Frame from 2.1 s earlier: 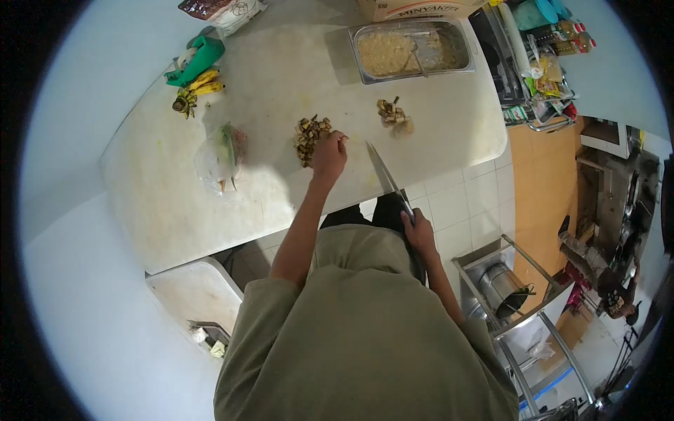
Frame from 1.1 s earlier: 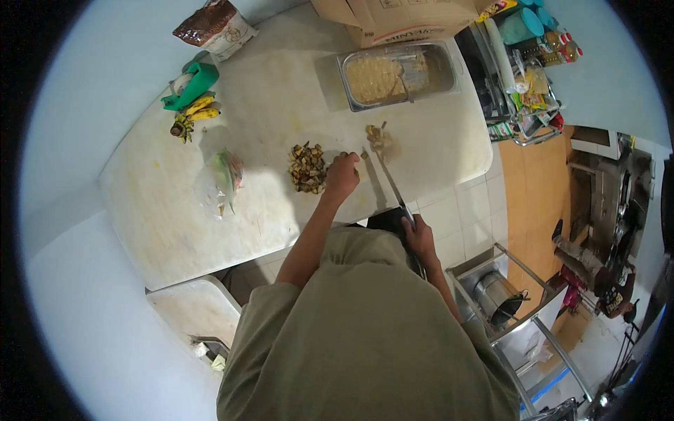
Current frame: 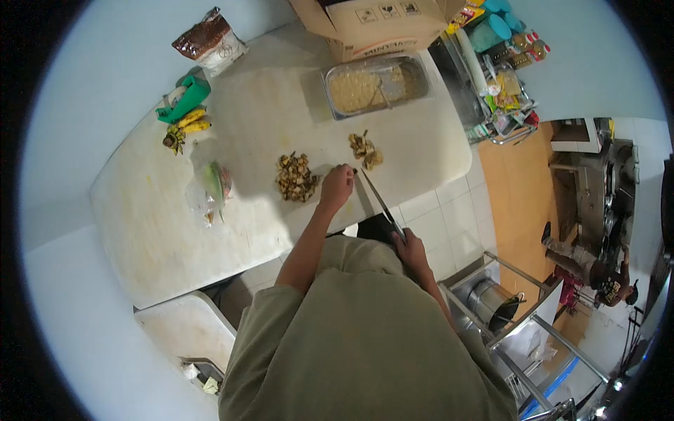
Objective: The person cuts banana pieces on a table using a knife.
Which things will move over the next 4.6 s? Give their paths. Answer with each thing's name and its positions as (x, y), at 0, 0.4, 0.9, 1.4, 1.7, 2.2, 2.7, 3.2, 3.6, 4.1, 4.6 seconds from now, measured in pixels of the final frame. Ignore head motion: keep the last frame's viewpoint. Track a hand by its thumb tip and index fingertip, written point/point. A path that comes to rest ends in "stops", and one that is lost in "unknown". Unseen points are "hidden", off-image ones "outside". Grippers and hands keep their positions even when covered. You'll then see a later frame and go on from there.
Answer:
small brown banana piece: (353, 171) (350, 174) (349, 175) (350, 177) (351, 177) (349, 176) (353, 168) (348, 178) (349, 186) (350, 183) (350, 175)
left hand: (351, 177)/(350, 175) (349, 192)/(350, 178) (348, 195)/(350, 175) (349, 195)/(351, 175) (348, 195)/(350, 177) (351, 187)/(349, 181) (353, 186)/(352, 179) (347, 184)/(348, 181) (351, 191)/(347, 188) (348, 190)/(346, 184) (353, 181)/(351, 179)
right hand: (395, 235)/(402, 235) (385, 229)/(394, 231) (381, 227)/(390, 230) (380, 229)/(393, 237) (381, 230)/(392, 237) (382, 232)/(393, 240) (386, 231)/(392, 235) (387, 232)/(396, 236) (388, 240)/(397, 244) (385, 244)/(393, 247) (386, 240)/(394, 241)

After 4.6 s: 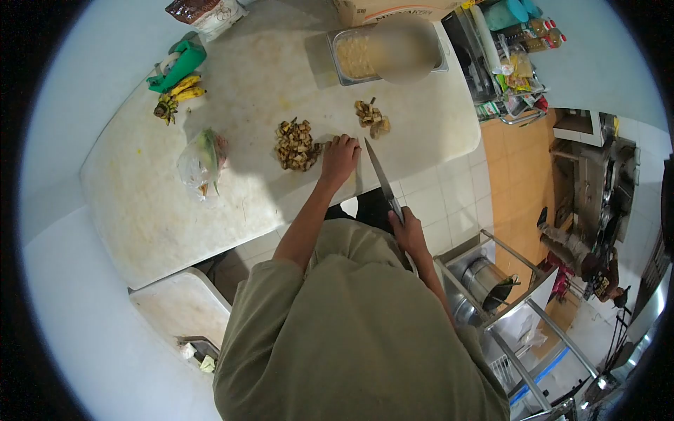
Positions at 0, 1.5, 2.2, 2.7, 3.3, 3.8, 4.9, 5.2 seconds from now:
large kitchen knife: (386, 185) (376, 187) (410, 185) (383, 180) (395, 195) (421, 194) (400, 187) (395, 188)
small brown banana piece: (355, 144) (352, 148) (359, 119) hidden hidden hidden hidden hidden
small yellow-brown banana piece: hidden hidden hidden hidden hidden (317, 148) (349, 148) (350, 148)
left hand: (358, 151)/(356, 148) (353, 152)/(351, 150) (362, 118)/(353, 123) (303, 178)/(300, 178) (308, 190)/(305, 186) (331, 159)/(326, 155) (351, 154)/(347, 148) (351, 153)/(348, 149)
right hand: (392, 214)/(400, 215) (385, 214)/(394, 217) (416, 219)/(423, 225) (395, 210)/(404, 210) (404, 220)/(410, 222) (430, 220)/(434, 223) (416, 211)/(421, 211) (410, 209)/(416, 208)

